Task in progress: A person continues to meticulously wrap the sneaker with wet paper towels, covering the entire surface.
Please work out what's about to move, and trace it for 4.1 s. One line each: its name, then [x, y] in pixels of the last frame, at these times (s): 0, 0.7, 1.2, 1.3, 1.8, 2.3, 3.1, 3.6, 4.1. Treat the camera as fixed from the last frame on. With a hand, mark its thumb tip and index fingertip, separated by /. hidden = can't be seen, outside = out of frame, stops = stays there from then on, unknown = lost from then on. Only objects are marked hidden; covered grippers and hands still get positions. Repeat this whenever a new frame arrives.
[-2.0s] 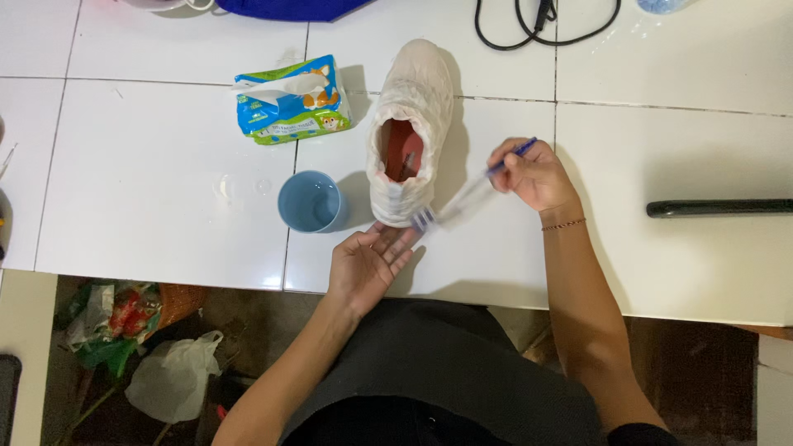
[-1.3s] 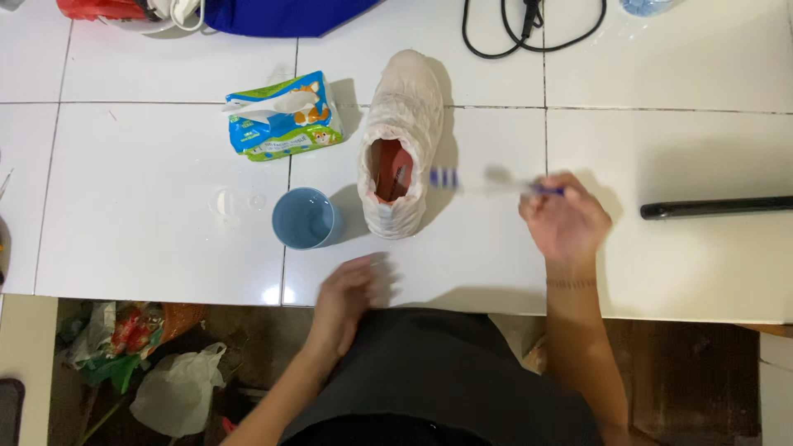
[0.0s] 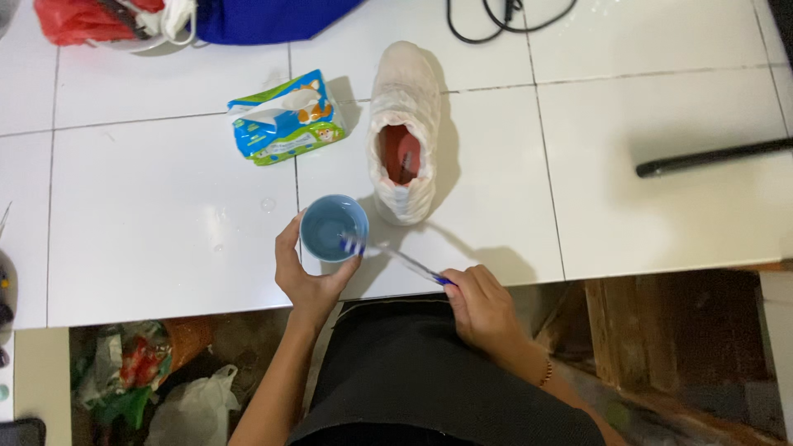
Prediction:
blue and clear toothbrush: [399, 260] [426, 251] [448, 239] [456, 240] [469, 238] [445, 250] [459, 233] [557, 159] [515, 116]
blue plastic cup: [333, 228] [318, 226] [309, 222] [309, 218] [310, 209] [303, 216] [274, 206] [263, 201] [263, 203]
left hand: [361, 247]/[300, 217] [340, 253]/[288, 211] [331, 253]/[280, 207] [331, 248]/[280, 202] [331, 239]/[280, 195] [320, 245]/[273, 200] [291, 225]/[239, 199] [296, 223]/[227, 202] [302, 221]/[229, 208]
right hand: [448, 288]/[439, 274] [400, 281]/[391, 282] [414, 278]/[407, 284] [414, 278]/[409, 279] [416, 279]/[408, 286] [377, 277]/[367, 285] [392, 258]/[381, 266] [515, 218]/[500, 223] [525, 166]/[530, 168]

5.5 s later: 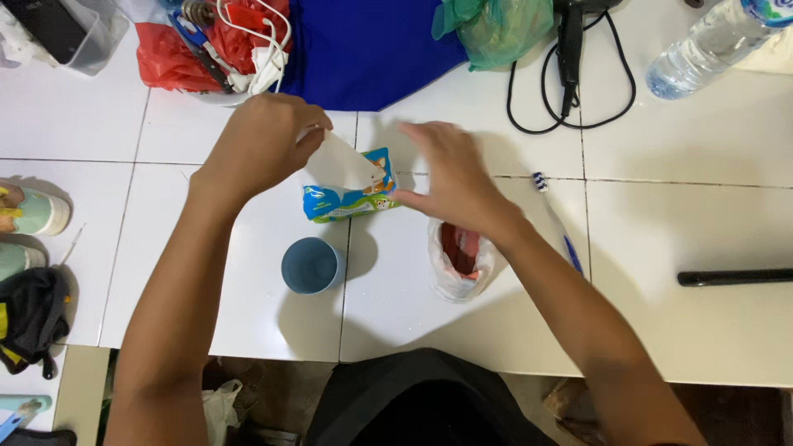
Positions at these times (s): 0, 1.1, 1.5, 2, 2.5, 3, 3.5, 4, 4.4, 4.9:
white paper towel sheet: [337, 161] [368, 125] [375, 132] [388, 122] [406, 132] [417, 168] [426, 169] [452, 199] [497, 191] [510, 222]
left hand: [317, 132]/[322, 131] [309, 129]/[319, 123] [311, 106]/[321, 100] [278, 97]/[287, 62] [351, 146]/[339, 113] [367, 136]/[364, 123] [373, 137]/[367, 124] [393, 150]/[394, 147] [464, 188]/[462, 133] [484, 219]/[473, 208]
right hand: [388, 195]/[399, 125] [410, 98]/[402, 80] [420, 97]/[427, 73] [452, 64]/outside [461, 150]/[470, 112] [486, 162]/[491, 131] [504, 167]/[509, 143] [525, 164]/[535, 165] [569, 139]/[570, 140] [539, 197]/[542, 186]

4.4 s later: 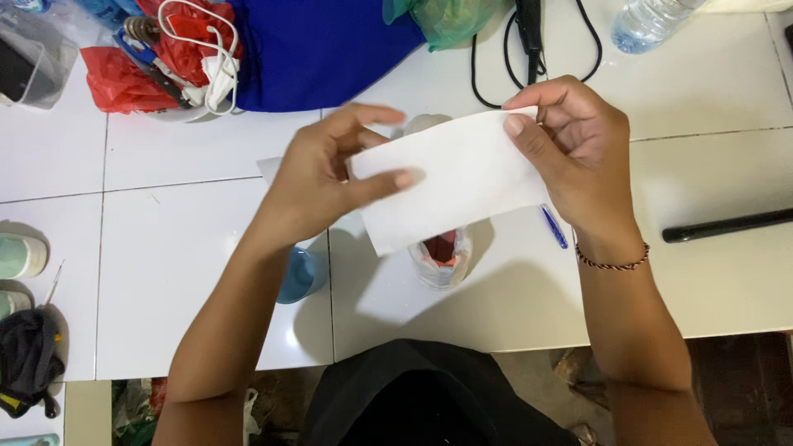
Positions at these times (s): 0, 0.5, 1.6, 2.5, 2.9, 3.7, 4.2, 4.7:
white paper towel sheet: [449, 177] [473, 204] [465, 191] [468, 298] [445, 272] [454, 230] [432, 219] [458, 242]
left hand: [410, 180]/[401, 123] [443, 207]/[432, 197] [440, 207]/[433, 200] [429, 311]/[444, 297] [428, 275]/[429, 274] [418, 209]/[433, 195] [421, 222]/[413, 210] [424, 219]/[427, 221]
right hand: [509, 115]/[511, 115] [495, 176]/[497, 165] [472, 203]/[474, 175] [481, 333]/[471, 302] [455, 285]/[456, 280] [477, 218]/[473, 193] [456, 220]/[451, 191] [460, 238]/[458, 214]

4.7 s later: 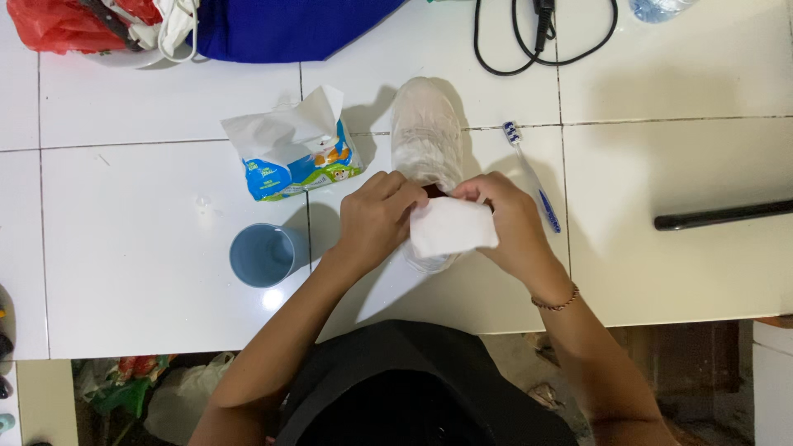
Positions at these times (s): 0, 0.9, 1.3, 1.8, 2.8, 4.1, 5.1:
white paper towel sheet: [452, 227] [431, 237] [436, 236] [430, 247] [437, 249] [440, 248] [435, 253]
left hand: [416, 200]/[420, 202] [412, 226]/[425, 216] [426, 249]/[429, 243] [437, 270]/[439, 264] [414, 253]/[426, 251] [440, 270]/[437, 231] [440, 272]/[420, 236]
right hand: [454, 222]/[454, 196] [449, 220]/[435, 218] [506, 222]/[447, 206] [462, 235]/[435, 239] [476, 247]/[454, 243] [450, 267]/[444, 236] [469, 261]/[436, 244]

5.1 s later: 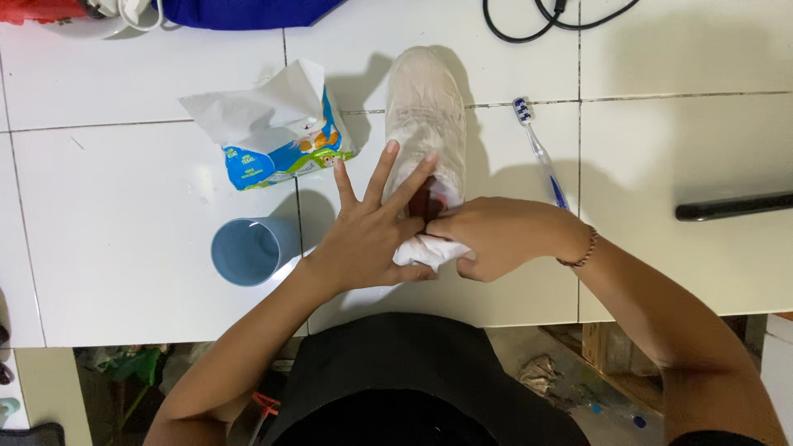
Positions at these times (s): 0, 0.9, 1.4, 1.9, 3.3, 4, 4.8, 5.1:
blue and clear toothbrush: [544, 157] [544, 157] [544, 157] [544, 157] [372, 278] [522, 271] [517, 248] [503, 240]
blue plastic cup: [250, 250] [250, 250] [250, 250] [250, 250] [298, 264] [319, 257] [302, 263] [297, 266]
left hand: [438, 272]/[417, 231] [378, 262]/[389, 228] [357, 262]/[370, 247] [335, 274]/[324, 244] [340, 273]/[267, 237] [353, 271]/[292, 230] [340, 277]/[275, 240] [333, 277]/[268, 243]
right hand: [469, 262]/[434, 240] [503, 237]/[452, 214] [509, 208]/[488, 190] [554, 222]/[485, 214] [413, 307]/[390, 298] [537, 307]/[541, 297] [529, 284]/[531, 256] [537, 277]/[527, 248]

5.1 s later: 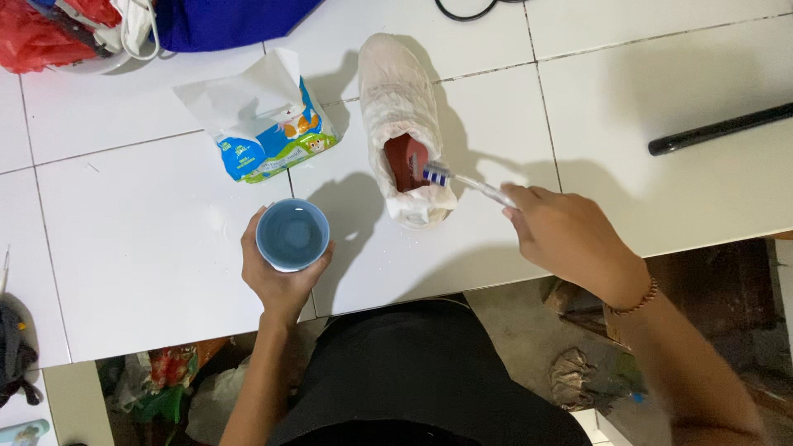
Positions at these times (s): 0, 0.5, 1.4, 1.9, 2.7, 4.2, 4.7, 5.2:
blue and clear toothbrush: [483, 191] [433, 246] [421, 250] [409, 246] [362, 256] [424, 239] [428, 245] [449, 256]
blue plastic cup: [292, 235] [283, 240] [268, 244] [273, 242] [315, 245] [301, 244] [297, 249] [291, 253]
left hand: [328, 246]/[263, 214] [322, 249]/[251, 219] [307, 256]/[236, 224] [313, 256]/[242, 223] [344, 259]/[286, 220] [332, 255]/[269, 221] [328, 261]/[266, 227] [323, 266]/[260, 231]
right hand: [516, 211]/[505, 191] [415, 263]/[416, 264] [389, 261]/[394, 262] [380, 258]/[384, 262] [390, 275]/[390, 259] [442, 262]/[444, 254] [455, 274]/[454, 263] [480, 267]/[469, 260]

